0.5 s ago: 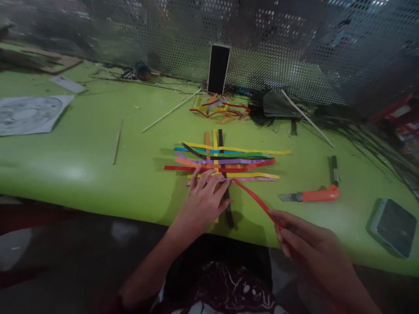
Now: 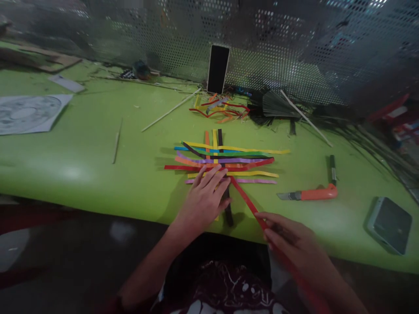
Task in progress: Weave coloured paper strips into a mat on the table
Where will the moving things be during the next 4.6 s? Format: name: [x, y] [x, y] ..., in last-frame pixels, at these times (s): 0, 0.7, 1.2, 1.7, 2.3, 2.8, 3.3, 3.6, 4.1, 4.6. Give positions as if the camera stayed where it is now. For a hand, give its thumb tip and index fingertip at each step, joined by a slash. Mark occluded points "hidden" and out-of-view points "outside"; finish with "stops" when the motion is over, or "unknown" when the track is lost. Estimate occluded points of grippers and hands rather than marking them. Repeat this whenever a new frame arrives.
long red paper strip: [268, 231] [266, 232] [267, 232] [267, 232] [266, 230] [260, 232] [262, 231] [258, 234] [256, 233] [251, 229]
left hand: [232, 196]/[230, 180] [232, 191]/[232, 176] [232, 190]/[232, 176] [232, 190]/[231, 177] [232, 190]/[233, 176] [230, 188]/[231, 180] [231, 188]/[230, 176] [231, 189]/[230, 177] [233, 180]/[233, 170] [235, 180]/[233, 170]
right hand: [265, 228]/[255, 216] [260, 219]/[253, 209] [260, 218]/[256, 216] [261, 217]/[256, 216] [260, 215]/[257, 213] [253, 216]/[247, 211] [256, 215]/[250, 210] [251, 215]/[245, 211] [249, 214]/[243, 215] [246, 210]/[240, 213]

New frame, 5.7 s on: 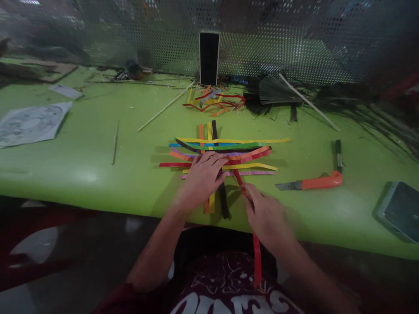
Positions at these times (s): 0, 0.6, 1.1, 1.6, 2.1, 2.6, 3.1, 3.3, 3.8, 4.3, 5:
right hand: [247, 195]/[240, 189] [255, 208]/[239, 192] [249, 197]/[240, 185] [239, 196]/[234, 188] [240, 202]/[235, 190] [244, 203]/[236, 193] [242, 200]/[235, 191] [244, 200]/[234, 191] [229, 182]/[223, 169] [228, 175]/[221, 161] [228, 173]/[222, 161]

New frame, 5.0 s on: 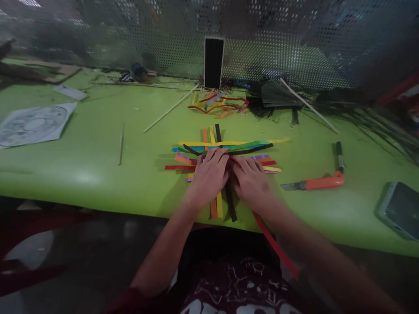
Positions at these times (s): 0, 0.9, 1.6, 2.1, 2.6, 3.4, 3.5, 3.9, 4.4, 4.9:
long red paper strip: [255, 215] [256, 216] [255, 205] [255, 206] [261, 199] [262, 200] [262, 200] [263, 198] stops
right hand: [233, 173]/[228, 161] [235, 172]/[231, 162] [258, 207]/[251, 193] [261, 206]/[246, 193] [266, 200]/[251, 187] [267, 202]/[248, 188] [269, 203]/[248, 188] [268, 199]/[251, 185] [268, 199]/[251, 183] [270, 202]/[250, 186]

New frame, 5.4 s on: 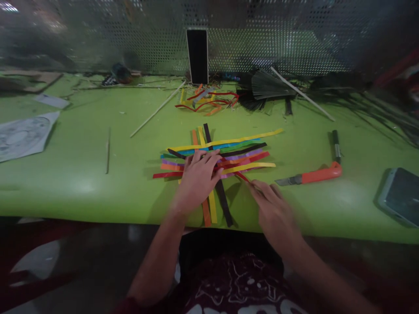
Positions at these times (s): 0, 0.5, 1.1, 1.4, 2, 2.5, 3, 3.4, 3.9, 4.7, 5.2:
long red paper strip: [258, 193] [257, 196] [247, 201] [247, 201] [246, 201] [245, 200] [241, 196] [243, 197] [244, 197] [238, 192] [236, 186]
right hand: [264, 198]/[243, 179] [257, 196]/[244, 185] [243, 194]/[234, 183] [241, 191]/[231, 180] [240, 189]/[233, 180] [238, 187]/[230, 178] [239, 184]/[230, 176] [240, 184]/[231, 178] [241, 183]/[231, 179] [236, 185]/[228, 176] [239, 201]/[231, 187]

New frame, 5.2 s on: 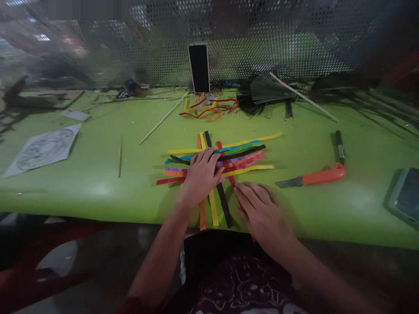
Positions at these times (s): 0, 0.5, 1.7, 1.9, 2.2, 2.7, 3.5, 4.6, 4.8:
long red paper strip: [235, 188] [226, 177] [224, 177] [224, 176] [223, 173] [223, 173] [223, 173] [222, 169] [221, 169]
left hand: [222, 166]/[222, 155] [223, 166]/[222, 154] [223, 165]/[225, 155] [221, 164]/[223, 156] [201, 190]/[206, 183] [201, 190]/[205, 183] [197, 187]/[205, 183] [206, 203]/[210, 195] [205, 204]/[210, 196]
right hand: [240, 203]/[232, 189] [228, 194]/[227, 183] [234, 209]/[227, 201] [234, 209]/[227, 201] [235, 208]/[228, 195] [242, 199]/[233, 188] [251, 181]/[244, 177] [229, 196]/[224, 185] [229, 197]/[224, 186]

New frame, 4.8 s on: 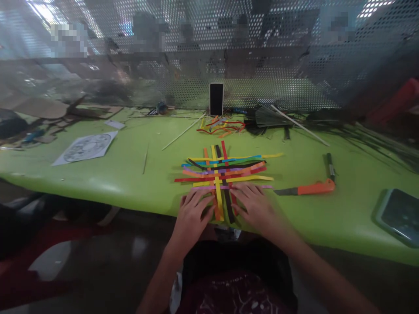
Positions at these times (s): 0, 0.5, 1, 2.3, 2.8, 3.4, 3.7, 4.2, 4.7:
left hand: [211, 204]/[216, 198] [212, 176]/[217, 170] [212, 172]/[216, 166] [216, 178]/[220, 172] [213, 176]/[219, 169] [223, 184]/[226, 181] [224, 184]/[227, 182] stops
right hand: [233, 202]/[229, 191] [233, 201]/[228, 193] [232, 200]/[226, 193] [233, 173]/[225, 166] [228, 176]/[224, 168] [228, 185]/[222, 168] stops

